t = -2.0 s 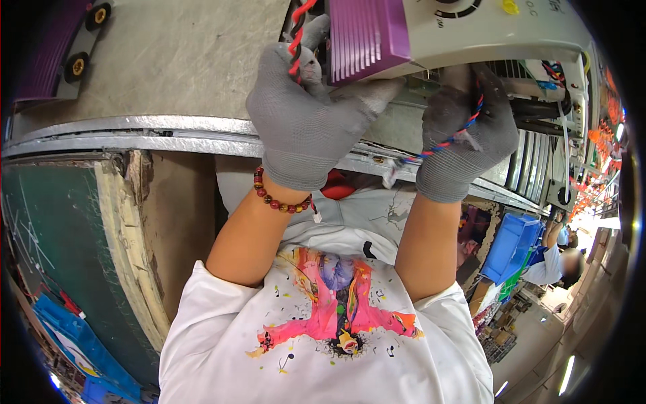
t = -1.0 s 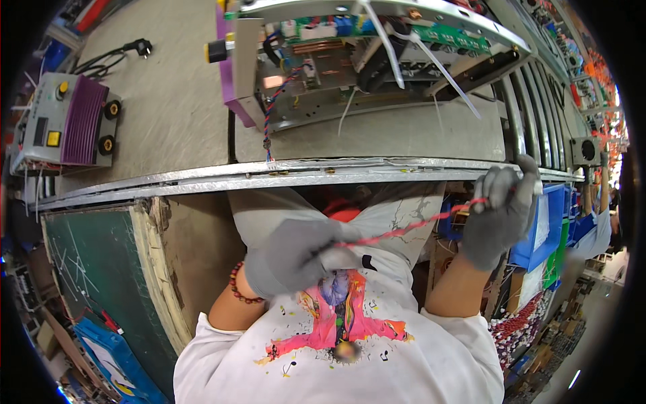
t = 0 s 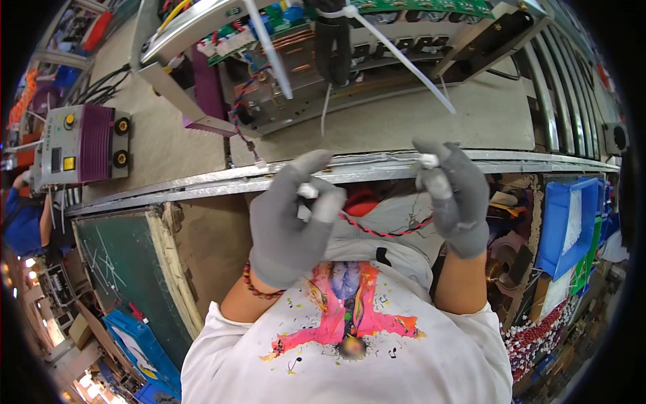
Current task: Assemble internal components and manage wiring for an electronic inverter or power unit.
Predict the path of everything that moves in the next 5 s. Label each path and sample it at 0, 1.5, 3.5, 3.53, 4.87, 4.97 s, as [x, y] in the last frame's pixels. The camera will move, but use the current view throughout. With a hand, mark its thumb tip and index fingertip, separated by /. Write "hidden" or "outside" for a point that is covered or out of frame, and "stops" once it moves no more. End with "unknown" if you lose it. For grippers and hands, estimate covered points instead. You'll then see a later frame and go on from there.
open inverter chassis with purple front: [328, 50] [328, 50] [328, 50] [328, 50] [295, 14] [291, 14]
red and black twisted wire: [384, 234] [319, 157] [314, 143] [319, 142] [335, 133] [335, 133]
left hand: [337, 198]/[335, 176] [264, 159]/[211, 142] [274, 132]/[228, 92] [272, 130]/[229, 92] [163, 79]/[182, 68] [151, 79]/[176, 63]
right hand: [431, 169]/[421, 149] [370, 93]/[374, 77] [361, 78]/[361, 79] [363, 78]/[362, 81] outside outside

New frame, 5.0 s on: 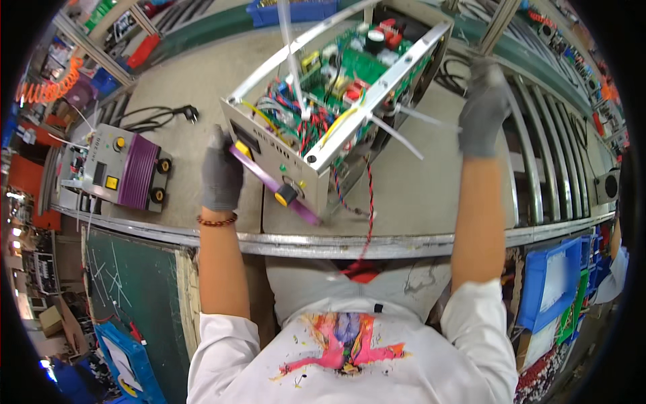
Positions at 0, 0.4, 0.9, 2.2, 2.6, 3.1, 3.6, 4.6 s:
open inverter chassis with purple front: [338, 106] [403, 129] [414, 151] [354, 130] [357, 126] [355, 123] [353, 132] [433, 159]
blue, red and black twisted wire: [341, 197] hidden hidden hidden hidden hidden [452, 212] [465, 179]
left hand: [212, 131]/[236, 124] [362, 248]/[357, 231] [279, 35]/[297, 36] [250, 161]/[239, 132] [247, 162]/[239, 134] [248, 162]/[242, 136] [250, 168]/[233, 142] [451, 213]/[484, 199]
right hand: [489, 64]/[474, 52] [464, 65]/[454, 48] [481, 241]/[495, 202] [433, 157]/[440, 154] [419, 166]/[420, 157] [428, 192]/[423, 178] [448, 229]/[457, 225] [480, 196]/[473, 187]

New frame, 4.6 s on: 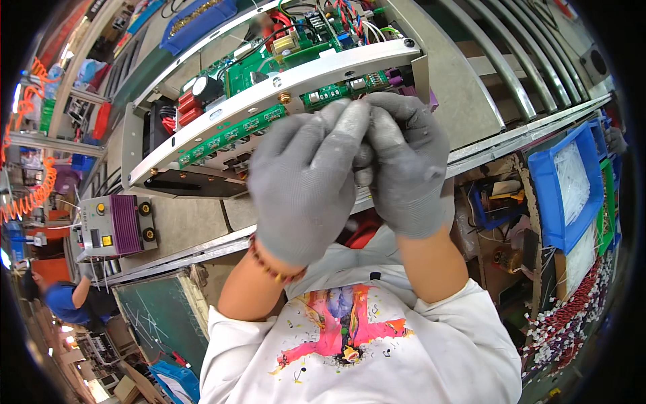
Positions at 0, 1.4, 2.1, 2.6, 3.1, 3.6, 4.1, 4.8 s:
open inverter chassis with purple front: [268, 106] [201, 133] [188, 115] [193, 109] [184, 127] [282, 150] [299, 123] [307, 99]
blue, red and black twisted wire: [361, 99] [380, 79] [382, 75] [379, 84] [369, 85] [358, 84] [348, 84] [348, 84]
left hand: [340, 145]/[363, 110] [308, 163]/[301, 130] [285, 74]/[298, 53] [298, 77]/[312, 55] [293, 78]/[302, 46] [273, 71]/[286, 33] [278, 80]/[266, 61] [283, 78]/[271, 67]
right hand: [374, 108]/[366, 103] [367, 93]/[369, 71] [376, 88]/[382, 77] [379, 92]/[383, 85] [378, 102]/[373, 91] [382, 189]/[386, 173] [315, 109]/[312, 90] [310, 125]/[299, 110]

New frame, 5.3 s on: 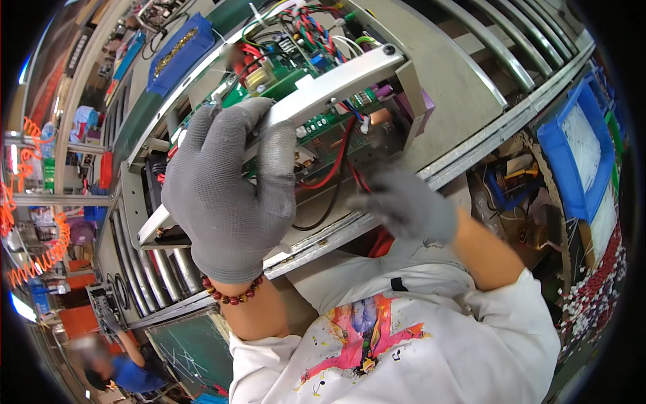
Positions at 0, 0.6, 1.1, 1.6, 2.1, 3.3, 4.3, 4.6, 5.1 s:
open inverter chassis with purple front: [288, 116] [258, 134] [258, 134] [258, 134] [253, 139] [257, 133] [266, 140] stops
red and black twisted wire: [360, 182] [330, 238] [328, 247] [417, 137] [396, 102] [374, 117] [320, 162] [324, 172] [331, 169]
left hand: [280, 123]/[264, 108] [358, 262]/[361, 225] [332, 254]/[337, 245] [251, 210]/[219, 178] [231, 159]/[200, 133] [233, 160]/[201, 137] [384, 187]/[342, 149] [363, 160]/[353, 146] [367, 168]/[373, 148]
right hand: [378, 208]/[353, 202] [357, 271]/[351, 264] [351, 227]/[340, 212] [374, 136]/[372, 122] [350, 107]/[358, 105] [334, 116]/[344, 123] [591, 149]/[595, 140] [590, 130]/[591, 127] unknown

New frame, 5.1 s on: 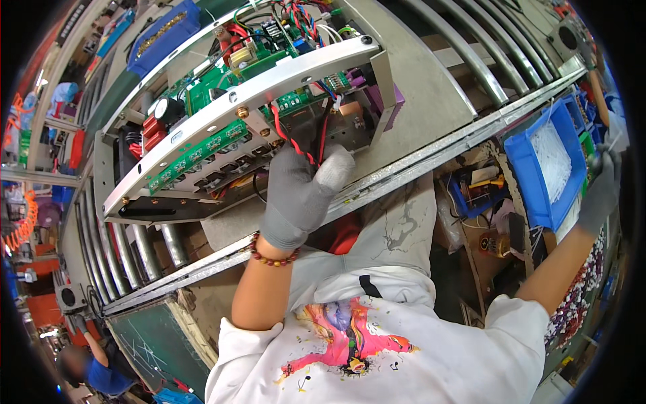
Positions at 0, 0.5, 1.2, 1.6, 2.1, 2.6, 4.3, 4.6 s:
red and black twisted wire: [301, 151] [297, 140] [293, 148] [305, 152] [305, 152] [305, 152] [305, 152] [287, 133]
white zip tie: hidden hidden [338, 182] [307, 180] [306, 184] [294, 162] [277, 147] [277, 147]
left hand: [335, 151]/[342, 137] [307, 151]/[293, 148] [288, 161]/[273, 153] [289, 178]/[275, 169] [294, 192]/[289, 175] [288, 174]/[282, 176] [267, 185]/[248, 174] [322, 129]/[298, 141]
right hand: [605, 155]/[601, 143] [338, 143]/[334, 136] [351, 172]/[320, 158] [333, 179]/[342, 177] [329, 180]/[336, 178] [312, 182]/[306, 159] [474, 183]/[470, 158] [538, 137]/[543, 134]

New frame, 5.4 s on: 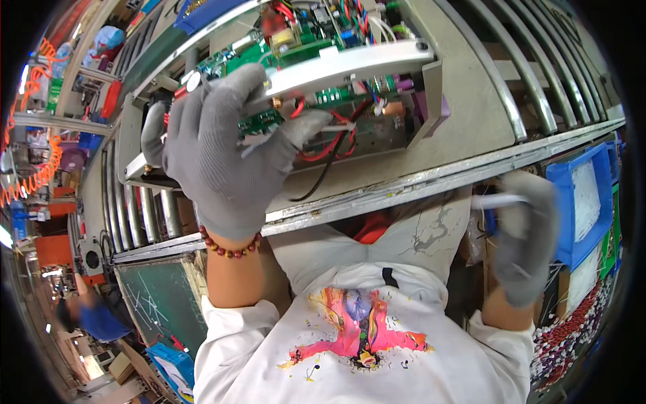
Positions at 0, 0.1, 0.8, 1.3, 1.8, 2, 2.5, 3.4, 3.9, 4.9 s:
white zip tie: [500, 201] [410, 152] [335, 105] [333, 103] [284, 126] [278, 119] [310, 118] [306, 137] [278, 125] [294, 133]
left hand: [319, 120]/[251, 67] [309, 123]/[248, 67] [319, 131]/[271, 49] [257, 86]/[274, 56] [283, 132]/[302, 57] [269, 128]/[298, 28] [313, 139]/[302, 112] [298, 160]/[297, 134] [274, 162]/[274, 152] [292, 130]/[291, 103]
right hand: [534, 213]/[524, 182] [453, 177]/[448, 161] [349, 136]/[346, 124] [347, 126]/[351, 119] [298, 138]/[305, 128] [295, 127]/[303, 118] [333, 130]/[324, 119] [331, 139]/[326, 130] [310, 171]/[278, 141] [291, 170]/[287, 160]

